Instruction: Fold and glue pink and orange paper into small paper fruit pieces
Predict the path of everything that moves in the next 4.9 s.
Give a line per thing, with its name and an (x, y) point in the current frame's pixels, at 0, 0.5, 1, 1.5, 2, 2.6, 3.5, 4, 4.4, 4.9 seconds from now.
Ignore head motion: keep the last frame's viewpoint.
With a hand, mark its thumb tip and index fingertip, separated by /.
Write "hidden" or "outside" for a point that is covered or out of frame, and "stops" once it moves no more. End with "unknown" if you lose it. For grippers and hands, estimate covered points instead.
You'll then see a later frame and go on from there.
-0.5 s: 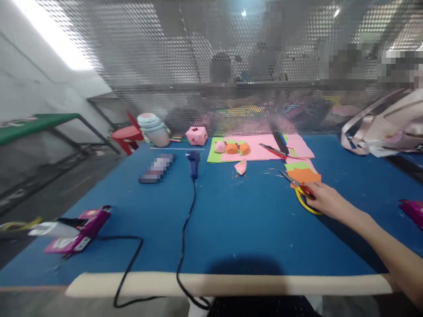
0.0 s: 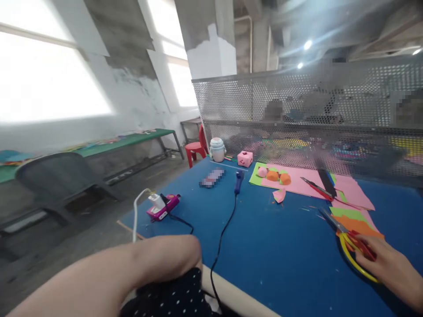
yellow and red scissors bunch: (350, 244) (349, 245) (333, 215) (321, 180) (340, 190) (381, 222) (392, 220) stops
red-handled scissors: (320, 190) (320, 190) (320, 190) (319, 178) (345, 192) (393, 228) (416, 238) stops
folded pink and green paper fruit piece: (279, 195) (279, 195) (279, 195) (279, 195) (279, 195) (280, 195) (282, 201) (288, 202) stops
stack of orange and green paper squares: (357, 225) (357, 225) (357, 225) (357, 225) (357, 225) (357, 225) (352, 215) (352, 212) stops
right hand: (357, 251)/(354, 241) (356, 251)/(352, 239) (342, 234)/(337, 222) (322, 188)/(323, 183) (344, 201)/(344, 195) (393, 239)/(389, 226) (355, 231)/(357, 223) (344, 214)/(342, 208) (341, 207)/(342, 210) (336, 207)/(334, 208)

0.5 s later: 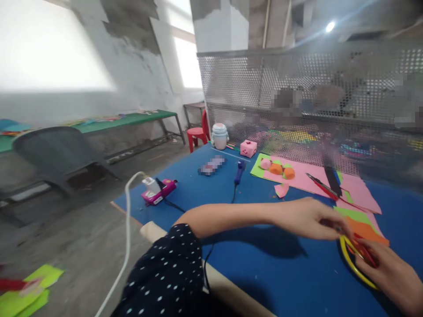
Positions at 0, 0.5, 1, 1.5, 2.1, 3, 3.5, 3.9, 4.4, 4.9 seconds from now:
yellow and red scissors bunch: (356, 250) (342, 218) (329, 178) (351, 190) (395, 228) (412, 234) stops
red-handled scissors: (325, 188) (325, 188) (325, 175) (352, 192) (402, 236) outside stops
folded pink and green paper fruit piece: (282, 190) (282, 190) (282, 190) (282, 190) (282, 189) (283, 195) (289, 197) stops
stack of orange and green paper squares: (364, 229) (364, 229) (364, 229) (364, 229) (364, 229) (362, 219) (364, 216) stops
left hand: (336, 238)/(351, 242) (289, 231)/(297, 239) (287, 232)/(293, 240) (287, 231)/(294, 241) (284, 184)/(289, 179) (283, 191)/(287, 183) (288, 192)/(290, 184) (287, 192)/(288, 184) (285, 190)/(288, 184) (286, 191)/(292, 188)
right hand: (357, 254)/(355, 241) (345, 235)/(341, 223) (327, 186)/(329, 180) (351, 202)/(351, 195) (400, 246)/(397, 232) (359, 233)/(361, 226) (348, 214)/(347, 208) (346, 207)/(346, 210) (340, 206)/(337, 206) (348, 213)/(341, 212)

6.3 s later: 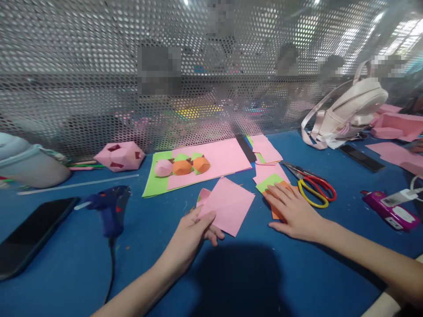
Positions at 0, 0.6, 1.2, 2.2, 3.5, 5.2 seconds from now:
pink square paper sheet: (227, 206) (234, 213) (242, 220) (245, 225) (242, 226) (234, 224)
stack of orange and green paper squares: (280, 195) (275, 184) stops
left hand: (219, 210)/(221, 208) (221, 218)/(226, 221) (239, 299)/(239, 248) (239, 230)/(239, 220) (219, 231)/(226, 225) (227, 242)/(234, 238)
right hand: (271, 220)/(265, 194) (247, 196)/(241, 189) (273, 295)/(246, 246) (248, 236)/(248, 210) (253, 211)/(252, 210) (248, 260)/(241, 246)

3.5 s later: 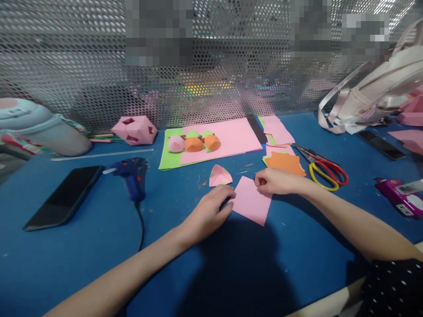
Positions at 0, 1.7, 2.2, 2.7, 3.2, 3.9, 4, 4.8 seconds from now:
pink square paper sheet: (252, 201) (246, 198) (249, 198) (256, 207) (252, 209) (245, 216) stops
left hand: (231, 203)/(238, 199) (238, 213)/(244, 210) (237, 211)/(244, 207) (228, 207)/(238, 201) (226, 202)/(237, 193) (225, 197)/(232, 193) (224, 197)/(232, 194) (226, 199)/(231, 202)
right hand: (262, 189)/(262, 188) (258, 228)/(251, 217) (259, 217)/(253, 221) (266, 183)/(262, 184) (260, 195)/(267, 198) (262, 209)/(251, 213) (262, 209)/(251, 213) (256, 225)/(247, 222)

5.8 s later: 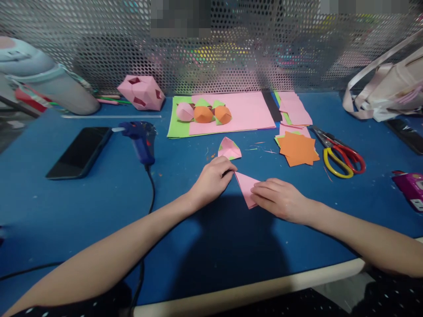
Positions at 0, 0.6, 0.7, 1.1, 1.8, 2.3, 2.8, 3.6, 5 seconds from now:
right hand: (260, 202)/(251, 198) (261, 202)/(252, 200) (261, 203)/(252, 199) (262, 203)/(253, 200) (261, 205)/(252, 202) (259, 199)/(249, 187) (262, 182)/(255, 178) (258, 194)/(250, 191) (258, 196)/(250, 193)

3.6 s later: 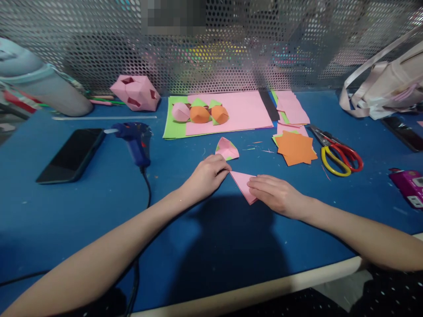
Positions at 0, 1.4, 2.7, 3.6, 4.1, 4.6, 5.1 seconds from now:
pink square paper sheet: (245, 186) (245, 186) (253, 183) (253, 186) (256, 186) (259, 187) (252, 189)
left hand: (229, 170)/(232, 173) (229, 169)/(234, 171) (249, 194)/(245, 196) (249, 196)/(237, 185) (249, 197)/(249, 174) (251, 203)/(247, 195) (243, 182)/(249, 174)
right hand: (256, 195)/(248, 191) (257, 197)/(248, 193) (259, 204)/(253, 202) (277, 199)/(273, 183) (273, 186)/(268, 169) (284, 184)/(270, 173) (270, 181)/(268, 182)

